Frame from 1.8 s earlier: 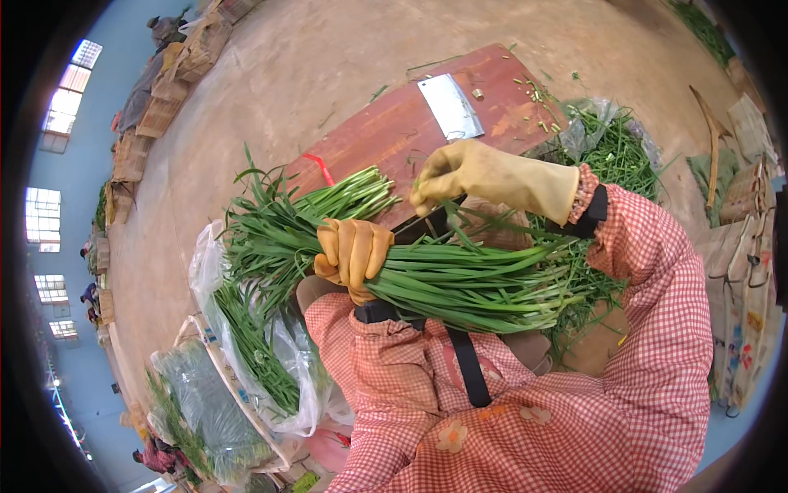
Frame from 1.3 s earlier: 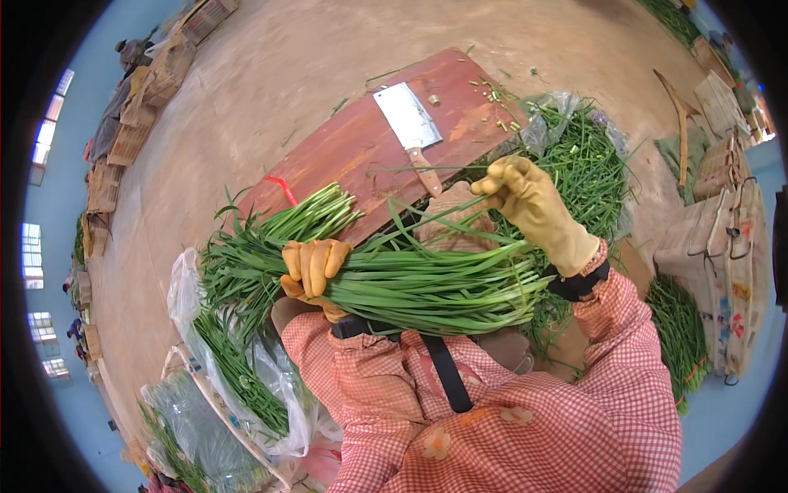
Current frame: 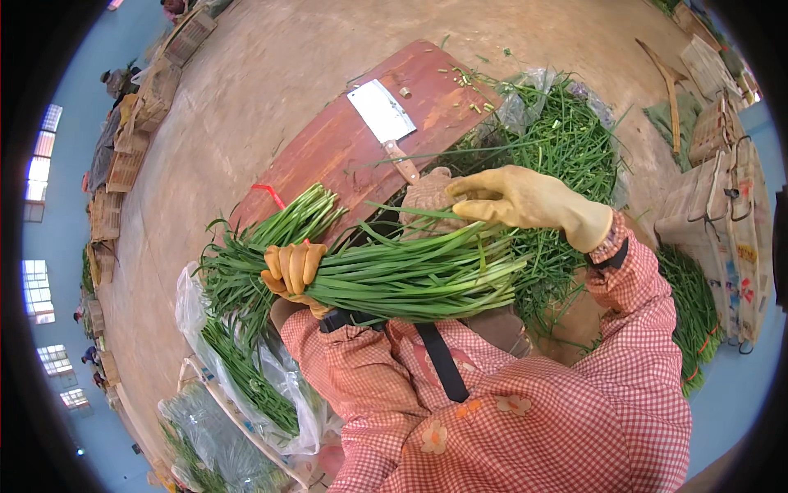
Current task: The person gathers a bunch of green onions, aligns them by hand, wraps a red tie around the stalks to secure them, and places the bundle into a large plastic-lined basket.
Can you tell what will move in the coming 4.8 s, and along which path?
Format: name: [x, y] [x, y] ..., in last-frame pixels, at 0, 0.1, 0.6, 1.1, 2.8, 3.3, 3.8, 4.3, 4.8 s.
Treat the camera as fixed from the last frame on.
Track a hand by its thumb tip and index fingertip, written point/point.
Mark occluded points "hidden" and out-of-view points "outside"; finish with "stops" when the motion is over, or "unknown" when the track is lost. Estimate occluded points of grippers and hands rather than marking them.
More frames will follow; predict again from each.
bunch of green onions: [384, 276] [384, 276] [386, 274] [387, 274] [387, 263] [391, 255] stops
left hand: [260, 274]/[279, 281] [259, 275]/[279, 283] [262, 265]/[282, 277] [263, 267]/[282, 278] [463, 217]/[460, 200] [286, 244]/[296, 262] [285, 246]/[294, 264] [290, 248]/[301, 265] [295, 255]/[313, 258]
right hand: [463, 212]/[463, 199] [459, 222]/[457, 204] [542, 177]/[542, 159] [520, 178]/[515, 175] [500, 224]/[502, 233] [534, 150]/[533, 167] [480, 206]/[471, 185] [494, 229]/[483, 225] [497, 239]/[488, 228]

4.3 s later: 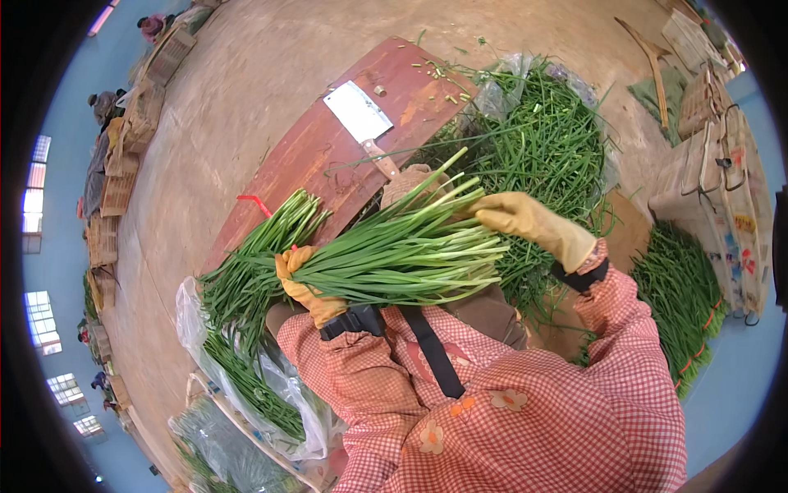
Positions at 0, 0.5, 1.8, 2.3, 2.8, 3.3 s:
left hand: [278, 255]/[289, 270] [285, 262]/[302, 263] [276, 264]/[296, 258] [267, 262]/[284, 255] [280, 265]/[299, 253] [277, 265]/[298, 260]
right hand: [476, 219]/[467, 215] [480, 227]/[470, 218] [443, 201]/[449, 198] [425, 199]/[430, 198] [481, 152]/[469, 170] [550, 156]/[537, 154]

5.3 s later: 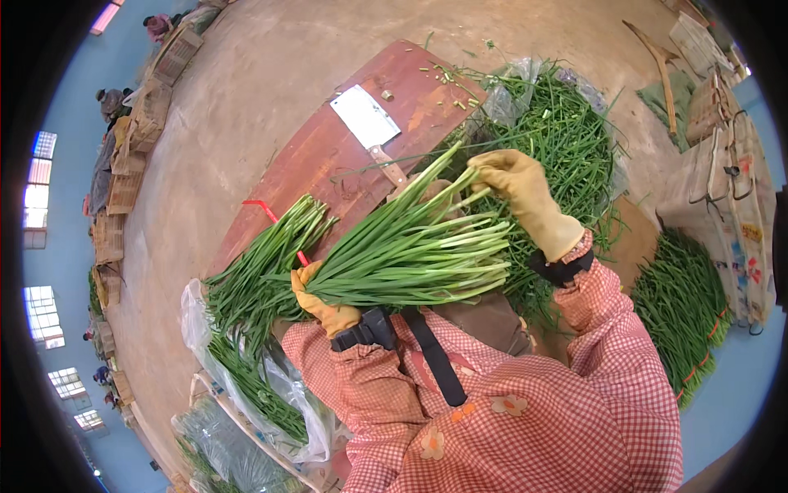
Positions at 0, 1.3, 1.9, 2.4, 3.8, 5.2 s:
bunch of green onions: [388, 253] [379, 257] [377, 251] [381, 248] [387, 243] [388, 235]
left hand: [292, 271]/[307, 277] [283, 275]/[299, 278] [277, 274]/[290, 268] [295, 266]/[306, 255] [299, 259]/[317, 246] [303, 264]/[319, 246]
right hand: [481, 168]/[477, 161] [525, 161]/[518, 161] [480, 214]/[473, 209] [470, 238]/[460, 228] [497, 207]/[492, 193] [437, 234]/[446, 227]

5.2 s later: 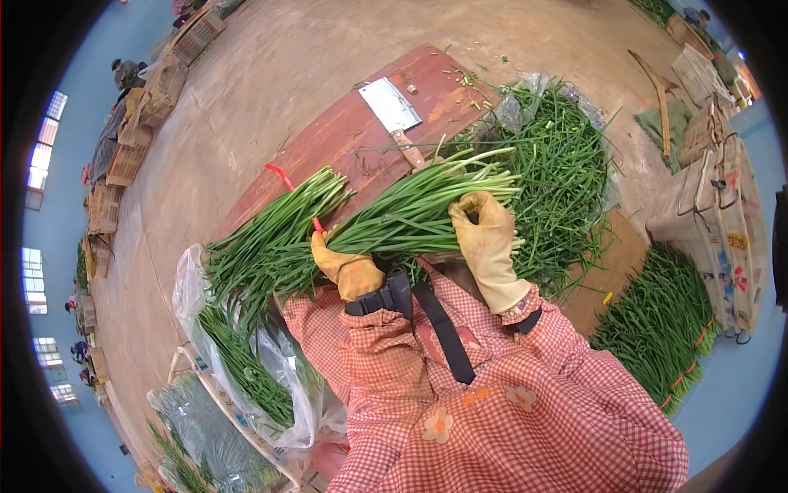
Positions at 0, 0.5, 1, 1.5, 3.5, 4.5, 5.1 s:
bunch of green onions: [400, 214] [398, 215] [402, 217] [400, 221] [386, 216] stops
left hand: [315, 233]/[333, 218] [324, 227]/[338, 228] [329, 232]/[337, 229] [330, 231]/[335, 226] [295, 234]/[313, 221] stops
right hand: [452, 208]/[461, 204] [466, 206]/[476, 205] [527, 210]/[533, 188] [536, 206]/[533, 201] [533, 225]/[528, 211] [518, 227]/[510, 212] [498, 226]/[492, 209]

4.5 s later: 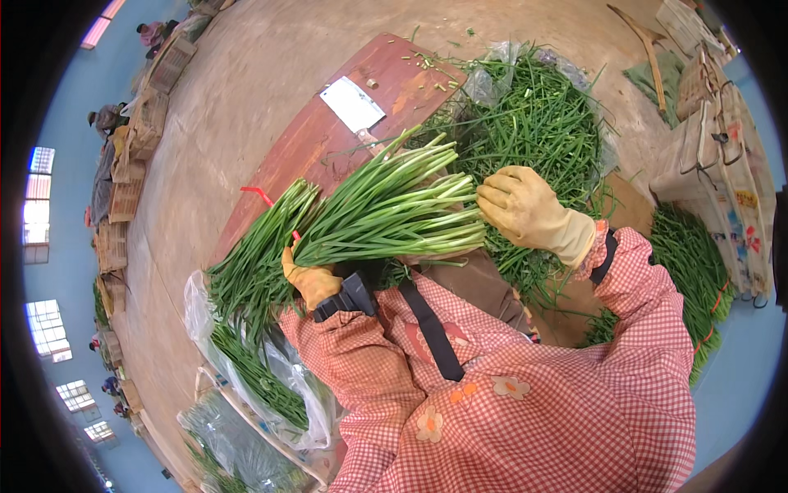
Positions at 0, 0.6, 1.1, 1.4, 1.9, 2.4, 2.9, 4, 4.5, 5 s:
bunch of green onions: [368, 216] [364, 218] [364, 219] [363, 217] [364, 217] [356, 217] [369, 212] [366, 215] [350, 200] [373, 219]
left hand: [285, 248]/[298, 238] [284, 248]/[294, 238] [280, 249]/[296, 237] [284, 245]/[297, 234] [283, 247]/[296, 240] [282, 246]/[296, 238] [289, 248]/[301, 230] [283, 246]/[295, 240] [263, 235]/[281, 222] [272, 226]/[283, 226]
right hand: [495, 213]/[484, 198] [472, 215]/[461, 199] [472, 215]/[462, 200] [477, 215]/[461, 200] [506, 199]/[494, 189] [378, 222]/[366, 206] [447, 237]/[446, 223] [535, 210]/[529, 202] [498, 187]/[474, 177] [464, 213]/[453, 196]

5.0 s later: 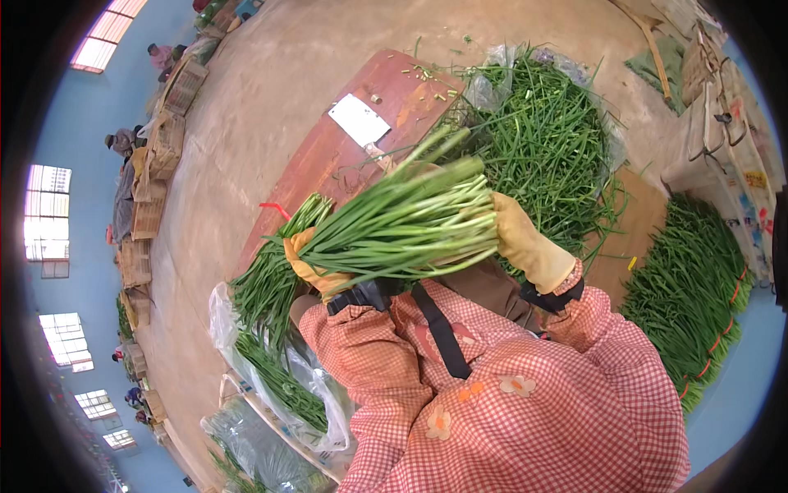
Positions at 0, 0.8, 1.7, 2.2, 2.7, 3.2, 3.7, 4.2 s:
bunch of green onions: [384, 228] [338, 246] [298, 251] [293, 246] [300, 265] [288, 272] [291, 277] [285, 277]
left hand: [289, 238]/[300, 238] [228, 274]/[240, 278] [216, 293]/[227, 294] [212, 297]/[222, 298] [208, 314]/[218, 314] [205, 320]/[215, 320] [204, 328]/[214, 327] [203, 333]/[213, 331]
right hand: [466, 217]/[456, 202] [480, 245]/[468, 227] [463, 253]/[451, 241] [398, 266]/[388, 256] [411, 242]/[393, 222] [391, 282]/[382, 273] [372, 298]/[369, 279] [446, 250]/[437, 228]

